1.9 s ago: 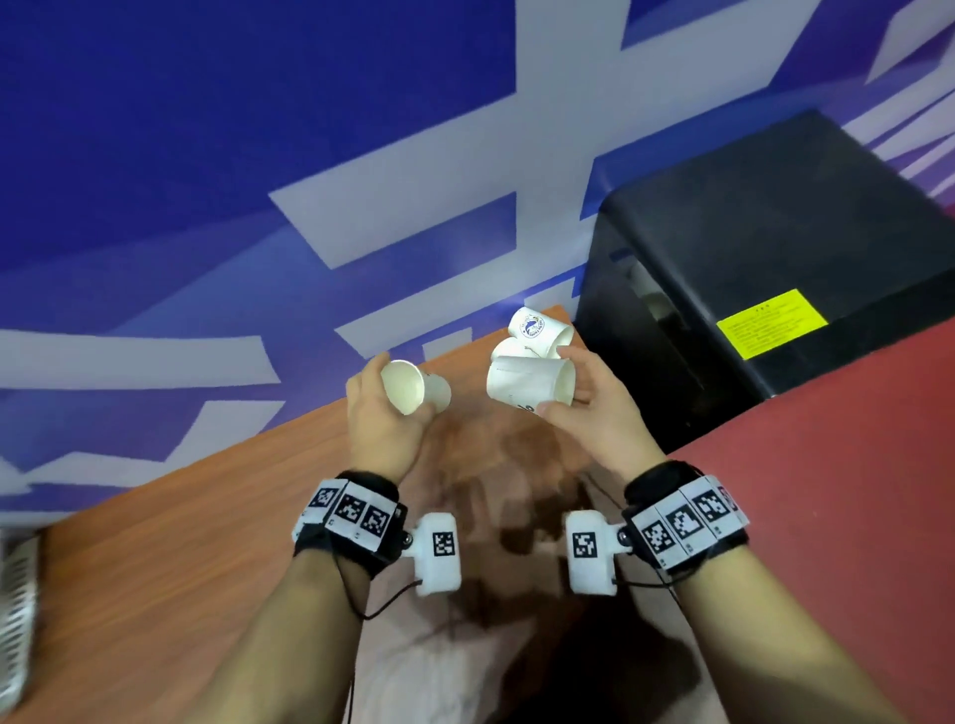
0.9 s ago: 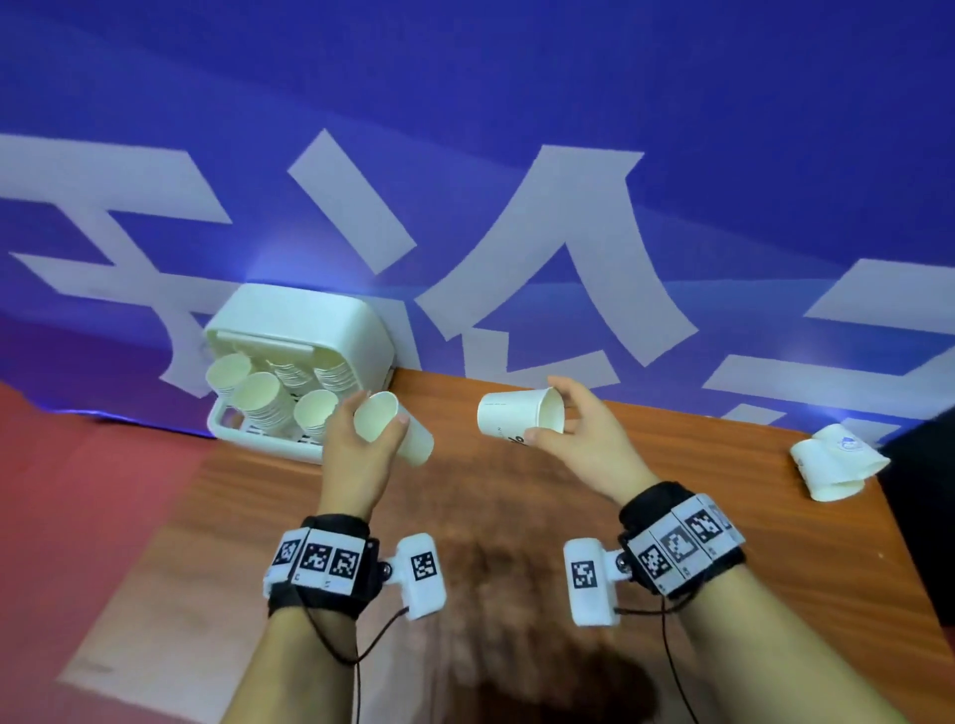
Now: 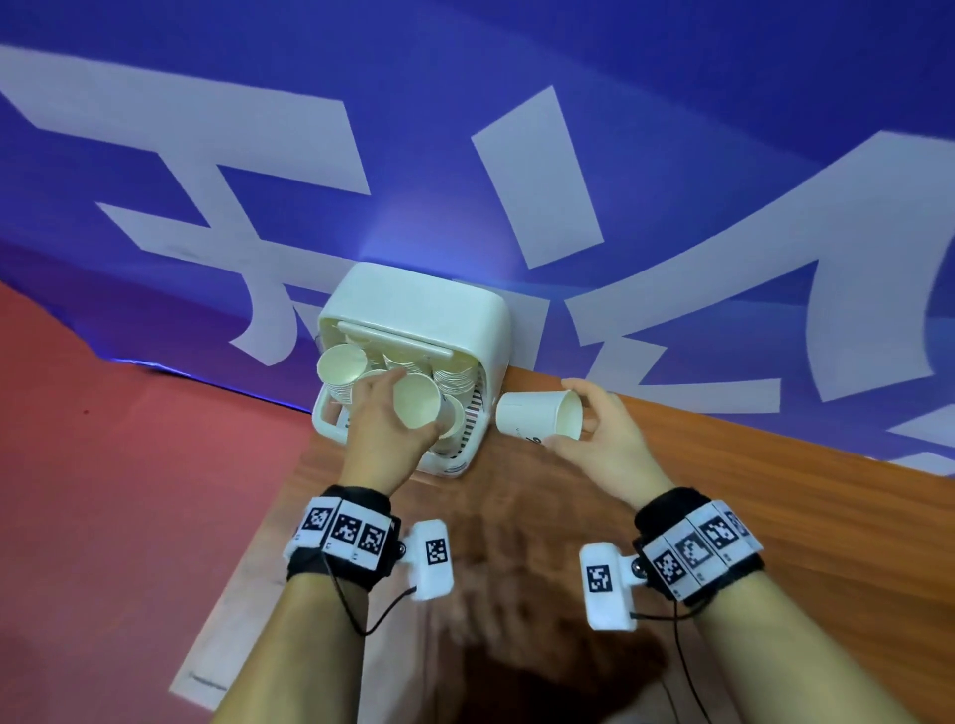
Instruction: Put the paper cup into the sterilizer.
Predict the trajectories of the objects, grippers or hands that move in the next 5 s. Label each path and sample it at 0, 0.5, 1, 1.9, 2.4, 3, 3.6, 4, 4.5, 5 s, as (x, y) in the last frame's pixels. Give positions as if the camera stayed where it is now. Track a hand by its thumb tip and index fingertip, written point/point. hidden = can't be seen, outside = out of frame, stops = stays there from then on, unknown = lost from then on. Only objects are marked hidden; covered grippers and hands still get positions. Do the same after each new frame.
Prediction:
white paper cup: (422, 403) (444, 405) (447, 416) hidden hidden hidden hidden hidden hidden hidden
white paper cup with black print: (539, 415) (533, 405) (519, 406) (425, 416) (430, 419) (439, 416) stops
left hand: (436, 426)/(405, 369) (457, 427)/(437, 378) (453, 439)/(440, 395) (348, 454)/(341, 424) (349, 458)/(343, 431) (416, 443)/(412, 413) (803, 486)/(804, 450) outside outside outside
right hand: (546, 442)/(559, 385) (536, 426)/(552, 373) (524, 425)/(541, 374) (430, 435)/(411, 386) (436, 437)/(418, 391) (510, 446)/(498, 403) (903, 524)/(895, 472) outside outside outside

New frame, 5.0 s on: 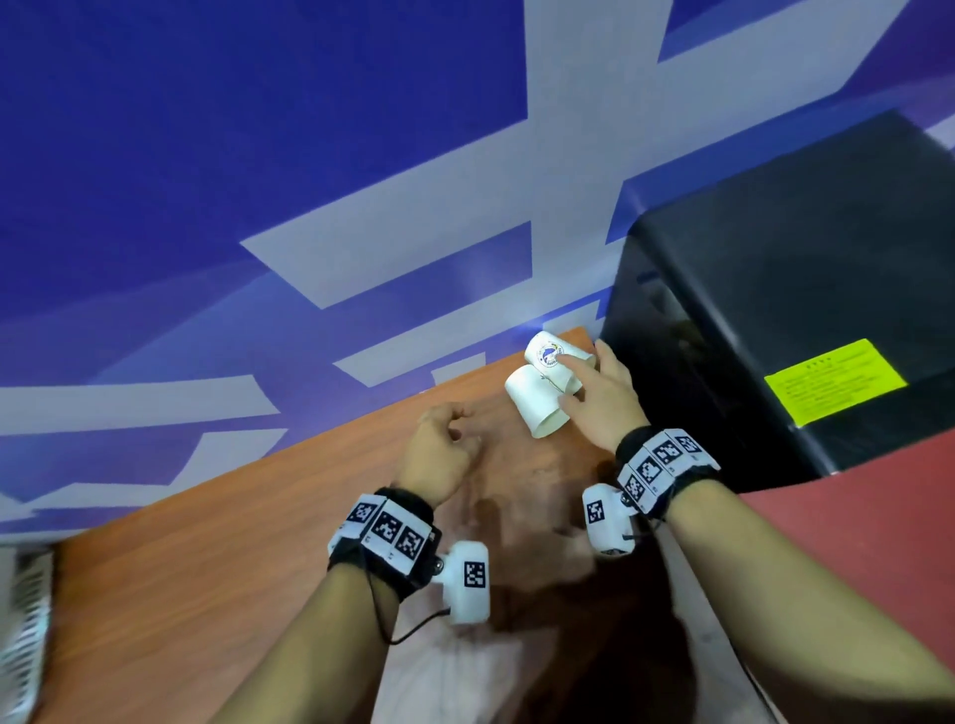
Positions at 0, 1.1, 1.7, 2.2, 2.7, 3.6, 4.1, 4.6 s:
paper cup with bear print: (536, 402) (452, 428) (406, 426) (254, 529) outside outside outside outside
paper cup with blue logo: (558, 360) (562, 378) (537, 401) (385, 497) outside outside outside outside
left hand: (476, 436)/(473, 412) (492, 437)/(433, 413) (433, 446)/(389, 430) (258, 573)/(204, 559) outside outside outside outside
right hand: (564, 396)/(562, 355) (576, 393)/(583, 346) (549, 412)/(556, 364) (381, 551)/(398, 465) outside outside outside outside

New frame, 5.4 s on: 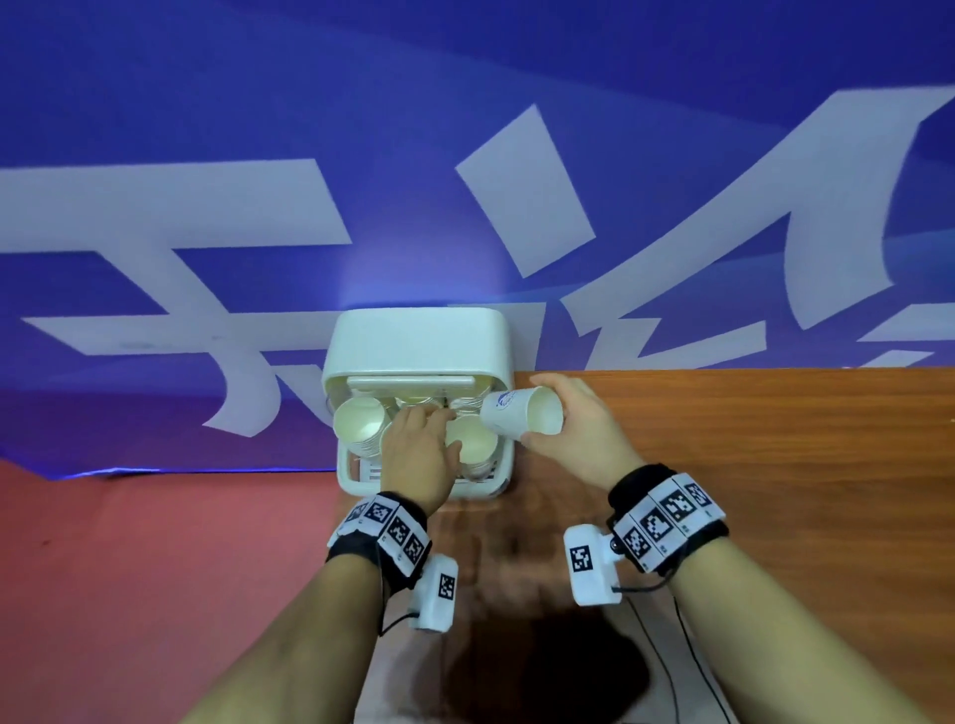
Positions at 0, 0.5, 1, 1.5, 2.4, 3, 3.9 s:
paper cup with blue logo: (521, 412) (487, 428) (460, 437) (461, 442) (457, 431) (464, 432) (467, 418)
stack of paper cups: (405, 444) (405, 444) (405, 444) (407, 446) (410, 437) (402, 441) (409, 421)
stack of paper cups: (475, 452) (475, 452) (475, 452) (463, 453) (460, 442) (466, 443) (467, 428)
left hand: (455, 451)/(450, 418) (383, 463)/(386, 434) (376, 465)/(370, 435) (398, 467)/(389, 440) (402, 462)/(394, 424) (391, 441)/(389, 462) (406, 433)/(400, 450)
right hand: (526, 440)/(530, 383) (491, 453)/(496, 402) (454, 453)/(466, 403) (449, 462)/(467, 411) (446, 461)/(467, 406) (465, 436)/(490, 425) (468, 430)/(480, 426)

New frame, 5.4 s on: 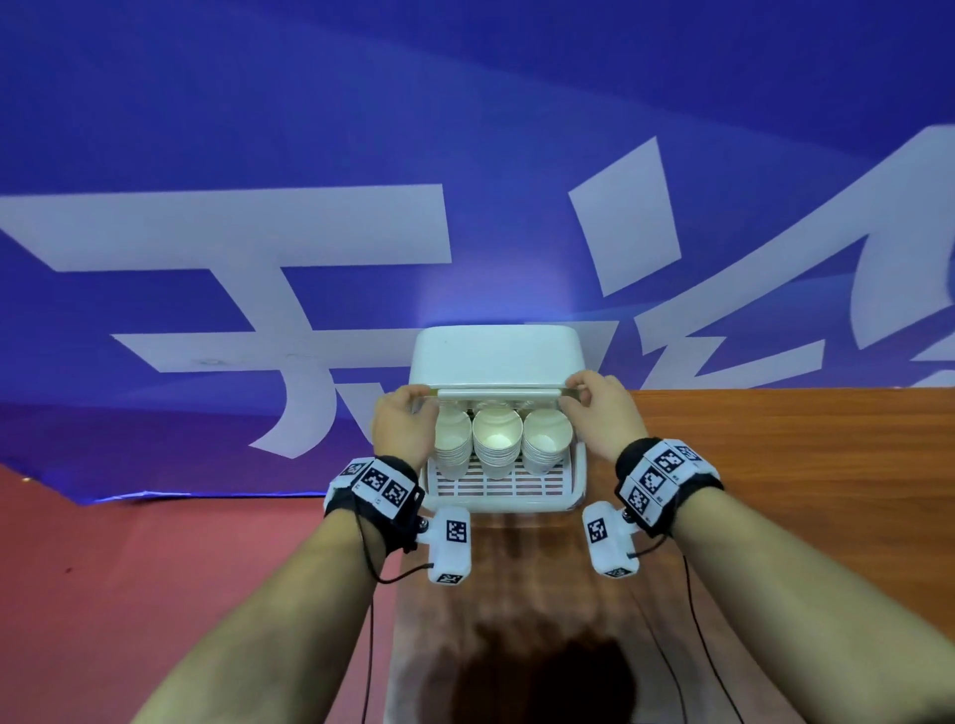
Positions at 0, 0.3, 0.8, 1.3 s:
clear sterilizer lid with white handle: (498, 393) (498, 393) (498, 421) (499, 481)
left hand: (435, 398)/(435, 392) (447, 396)/(449, 386) (444, 424)/(438, 412) (445, 492)/(437, 475)
right hand: (565, 398)/(566, 387) (556, 391)/(554, 390) (561, 420)/(555, 419) (571, 486)/(555, 477)

